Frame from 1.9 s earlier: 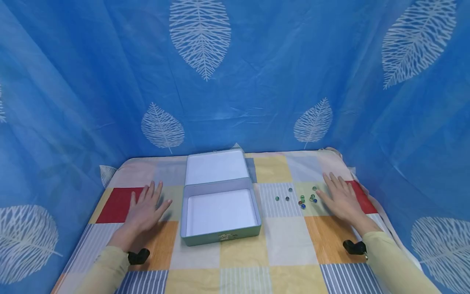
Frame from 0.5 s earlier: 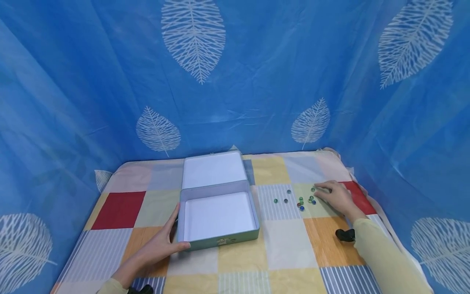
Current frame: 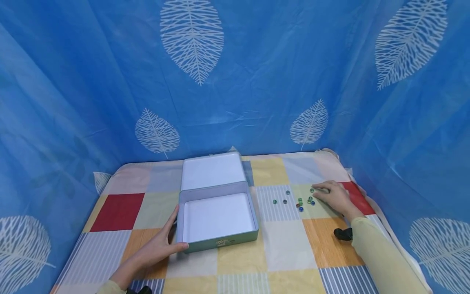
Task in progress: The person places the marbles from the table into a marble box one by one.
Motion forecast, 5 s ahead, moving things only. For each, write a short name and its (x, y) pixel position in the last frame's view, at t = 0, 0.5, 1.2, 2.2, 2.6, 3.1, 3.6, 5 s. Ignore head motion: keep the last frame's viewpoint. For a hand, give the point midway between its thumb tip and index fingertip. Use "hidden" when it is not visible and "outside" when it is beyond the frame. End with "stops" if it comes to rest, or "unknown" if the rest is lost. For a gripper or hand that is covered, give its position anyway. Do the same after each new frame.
green glass marble: (311, 190) (312, 190) (312, 190) (312, 189) (312, 189) (312, 189) (311, 189) (267, 178)

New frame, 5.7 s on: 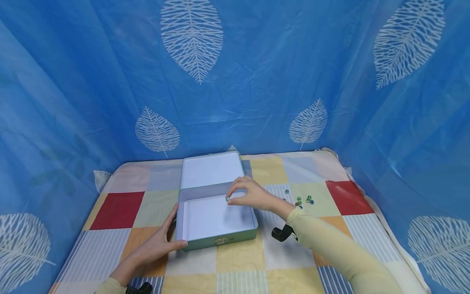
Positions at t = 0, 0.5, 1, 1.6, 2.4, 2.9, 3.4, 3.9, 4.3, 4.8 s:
green glass marble: (228, 198) (221, 205) (219, 207) (219, 209) (220, 219) stops
right hand: (229, 202) (222, 209) (220, 210) (219, 211) (236, 195) (277, 182) (310, 189) (317, 202) stops

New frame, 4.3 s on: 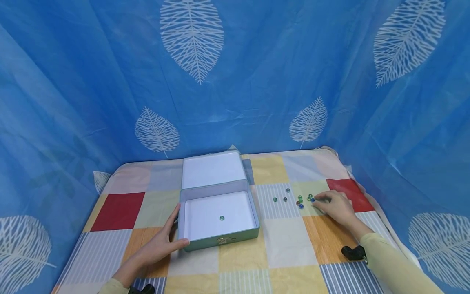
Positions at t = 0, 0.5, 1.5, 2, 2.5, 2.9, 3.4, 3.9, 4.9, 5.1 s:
blue glass marble: (313, 199) (313, 199) (313, 200) (313, 200) (313, 199) (312, 199) (313, 199) (312, 200) (310, 189) (300, 186)
right hand: (317, 201) (316, 202) (316, 203) (316, 203) (316, 203) (316, 203) (316, 203) (316, 203) (311, 190) (303, 188)

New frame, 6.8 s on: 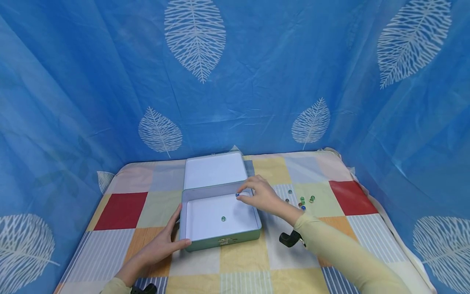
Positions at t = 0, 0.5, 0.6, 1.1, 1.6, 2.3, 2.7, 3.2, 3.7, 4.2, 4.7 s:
blue glass marble: (237, 194) (235, 202) (234, 202) (233, 202) (221, 206) stops
right hand: (239, 198) (234, 205) (233, 206) (232, 207) (233, 205) (250, 188) (277, 177) (305, 183) (315, 197) stops

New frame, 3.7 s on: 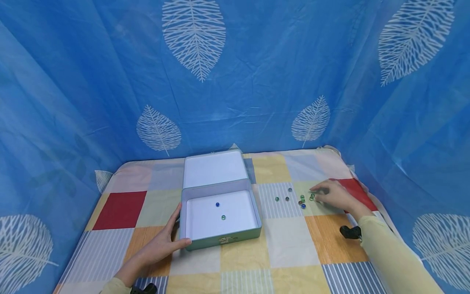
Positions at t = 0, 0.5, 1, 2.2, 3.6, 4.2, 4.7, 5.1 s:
green glass marble: (313, 195) (313, 195) (313, 195) (313, 194) (314, 195) (310, 186) (282, 182) (254, 188)
right hand: (314, 195) (315, 196) (314, 197) (315, 198) (315, 197) (312, 188) (282, 184) (253, 190)

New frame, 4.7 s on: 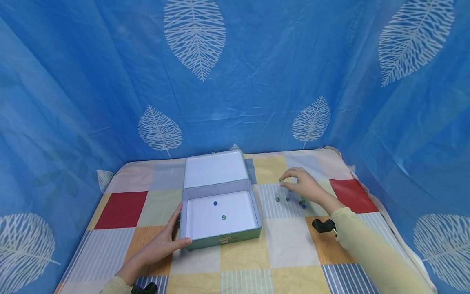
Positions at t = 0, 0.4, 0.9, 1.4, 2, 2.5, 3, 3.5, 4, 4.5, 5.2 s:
green glass marble: (281, 181) (253, 187) (231, 199) (231, 204) (219, 206) stops
right hand: (282, 184) (253, 190) (232, 204) (230, 208) (238, 199) (278, 175) (307, 187) (312, 199) stops

